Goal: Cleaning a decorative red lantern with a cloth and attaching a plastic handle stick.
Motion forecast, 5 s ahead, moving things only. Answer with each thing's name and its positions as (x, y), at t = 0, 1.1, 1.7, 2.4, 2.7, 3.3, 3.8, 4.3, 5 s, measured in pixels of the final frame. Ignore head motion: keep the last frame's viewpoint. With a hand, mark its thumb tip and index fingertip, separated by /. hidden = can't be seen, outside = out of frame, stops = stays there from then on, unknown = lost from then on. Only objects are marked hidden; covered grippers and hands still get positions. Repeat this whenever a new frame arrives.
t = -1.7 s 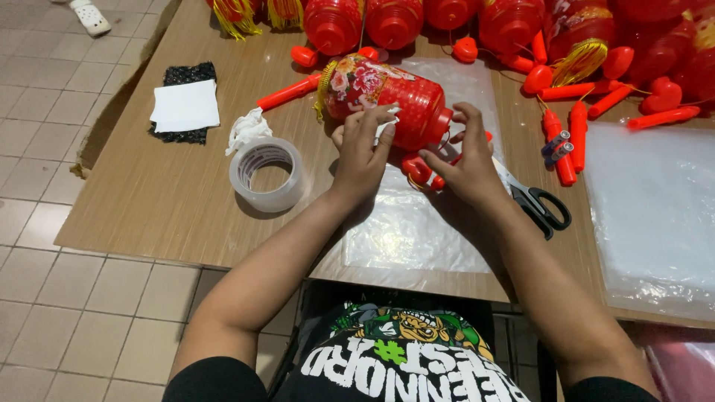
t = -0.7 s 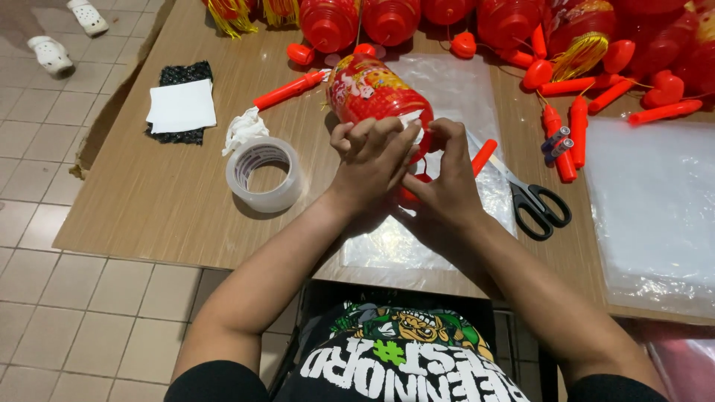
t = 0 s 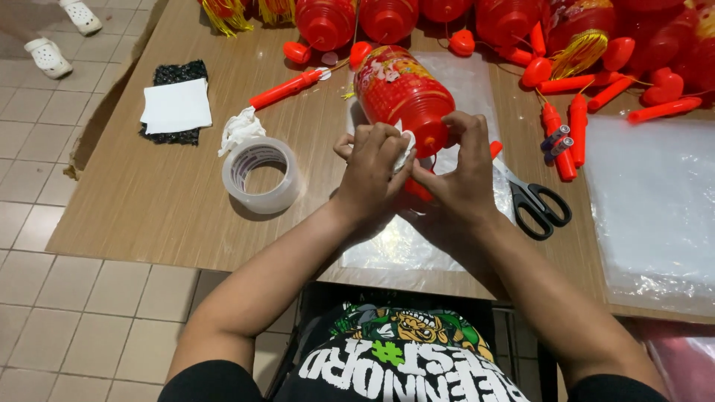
red floral lantern with yellow tassels: (402, 96) (398, 99) (381, 113) (415, 96) (407, 118) (431, 104) (429, 101) (431, 100) (510, 63)
small white wiping cloth: (404, 145) (386, 109) (370, 100) (387, 119) (318, 96) (366, 115) (348, 96) (364, 106) (368, 119)
red plastic handle stick with heart charm: (493, 151) (493, 151) (493, 151) (493, 151) (496, 143) (510, 186) (478, 179) (453, 173) (447, 166)
left hand: (412, 153)/(407, 146) (393, 127)/(391, 113) (372, 110)/(376, 87) (383, 134)/(391, 106) (319, 120)/(318, 85) (367, 129)/(368, 109) (347, 105)/(349, 86) (364, 116)/(365, 95) (368, 123)/(371, 116)
right hand: (418, 155)/(446, 118) (411, 164)/(437, 129) (411, 143)/(437, 141) (412, 157)/(428, 114) (419, 148)/(461, 83) (443, 135)/(485, 75) (439, 133)/(492, 74) (446, 130)/(493, 72) (455, 123)/(554, 66)

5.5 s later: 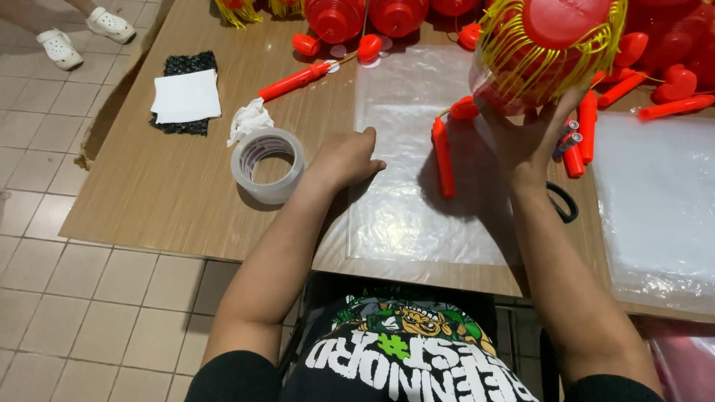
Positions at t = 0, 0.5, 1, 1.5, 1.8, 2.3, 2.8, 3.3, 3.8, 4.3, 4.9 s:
red floral lantern with yellow tassels: (542, 50) (538, 58) (537, 60) (503, 67) (470, 75) (417, 123) (405, 104) (405, 104) (404, 112) stops
small white wiping cloth: hidden hidden hidden (476, 29) (464, 100) (420, 86) (449, 104) (435, 95) (366, 59) (409, 73) (410, 78)
red plastic handle stick with heart charm: (444, 159) (439, 159) (441, 161) (430, 166) (437, 202) (470, 256) stops
small white round disc: (370, 165) (371, 166) (344, 66) stops
left hand: (382, 166)/(364, 149) (375, 159)/(364, 152) (344, 70)/(329, 55) (461, 43)/(461, 42) (454, 129)/(466, 111) (412, 101)/(419, 91) (439, 123)/(447, 103) (429, 115)/(434, 96) (376, 74)/(378, 62) (402, 90)/(406, 76) (402, 93)/(408, 80)
right hand: (478, 99)/(593, 67) (475, 106)/(592, 76) (477, 105)/(580, 70) (487, 104)/(482, 79) (505, 92)/(474, 78) (452, 126)/(435, 118) (431, 159)/(455, 99) (427, 167)/(455, 95) (428, 162)/(456, 92) (419, 173)/(449, 94) (429, 171)/(448, 91)

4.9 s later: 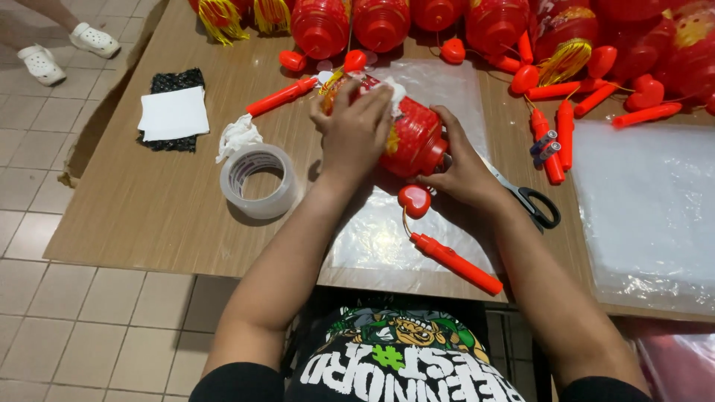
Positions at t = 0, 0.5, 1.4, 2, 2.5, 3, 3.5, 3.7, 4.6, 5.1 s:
small white wiping cloth: (393, 94) (426, 112) (375, 91) (432, 117) (357, 79) (368, 79) (428, 113) (353, 80) (408, 110) (344, 72)
left hand: (386, 108)/(391, 95) (417, 130)/(423, 117) (369, 106)/(374, 94) (419, 133)/(426, 120) (361, 94)/(365, 84) (364, 95)/(368, 81) (416, 126)/(422, 113) (352, 94)/(354, 82) (403, 125)/(408, 113) (345, 93)/(345, 74)
right hand: (415, 183)/(430, 105) (407, 177)/(437, 103) (405, 187)/(434, 107) (411, 174)/(444, 107) (418, 168)/(436, 114) (409, 186)/(432, 114) (413, 185)/(437, 111) (413, 190)/(430, 113) (413, 180)/(436, 105) (403, 184)/(421, 115)

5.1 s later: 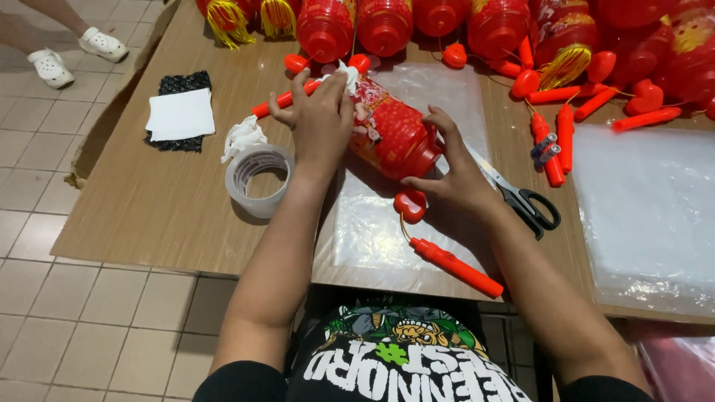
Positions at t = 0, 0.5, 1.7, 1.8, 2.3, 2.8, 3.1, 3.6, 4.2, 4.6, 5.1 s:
small white wiping cloth: (347, 76) (426, 120) (355, 82) (364, 88) (361, 90) (403, 110) (354, 88) (419, 119) (416, 115) (347, 83) (417, 116)
left hand: (348, 96)/(348, 78) (411, 131)/(418, 115) (355, 95)/(359, 84) (369, 102)/(372, 92) (368, 101)/(367, 92) (401, 120)/(401, 117) (355, 97)/(356, 93) (416, 130)/(418, 122) (413, 130)/(414, 122) (351, 95)/(352, 88) (416, 131)/(419, 121)
right hand: (404, 185)/(423, 118) (408, 178)/(435, 116) (411, 177)/(433, 118) (414, 173)/(432, 123) (411, 184)/(426, 127) (406, 186)/(421, 126) (407, 191)/(425, 123) (412, 185)/(429, 124) (414, 188)/(431, 126) (421, 184)/(429, 124) (416, 178)/(431, 124)

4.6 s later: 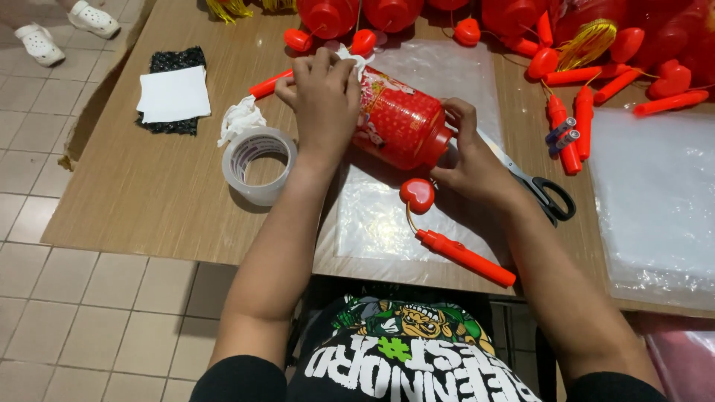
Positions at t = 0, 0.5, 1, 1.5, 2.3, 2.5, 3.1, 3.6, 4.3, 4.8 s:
red floral lantern with yellow tassels: (391, 117) (387, 106) (399, 117) (398, 118) (394, 111) (392, 114) (396, 106) (396, 109) (404, 109) (407, 93)
small white wiping cloth: (353, 60) (429, 97) (377, 72) (364, 63) (411, 85) (354, 57) (414, 82) (406, 82) (377, 71) (445, 106)
left hand: (357, 73)/(358, 66) (427, 114)/(430, 103) (381, 90)/(384, 79) (370, 79)/(370, 78) (409, 101)/(409, 88) (359, 72)/(358, 64) (411, 103)/(414, 87) (402, 99)/(404, 85) (377, 88)/(380, 86) (434, 137)/(442, 124)
right hand: (430, 171)/(441, 107) (426, 165)/(443, 106) (428, 171)/(441, 103) (426, 175)/(438, 102) (422, 167)/(440, 101) (421, 174)/(436, 99) (425, 167)/(442, 93) (422, 166)/(440, 93) (418, 168)/(441, 97) (433, 154)/(457, 90)

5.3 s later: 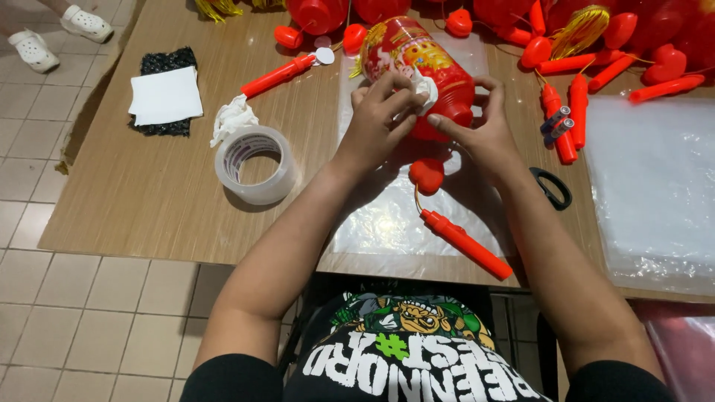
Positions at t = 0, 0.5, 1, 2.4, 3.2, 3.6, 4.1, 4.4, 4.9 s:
red floral lantern with yellow tassels: (418, 76) (420, 76) (400, 87) (381, 93) (374, 92) stops
right hand: (434, 119)/(468, 84) (443, 106)/(470, 83) (415, 151)/(438, 84) (413, 146)/(439, 84) (409, 146)/(433, 88) (417, 158)/(429, 93) (405, 156)/(427, 92) (419, 162)/(427, 93) (407, 153)/(429, 92)

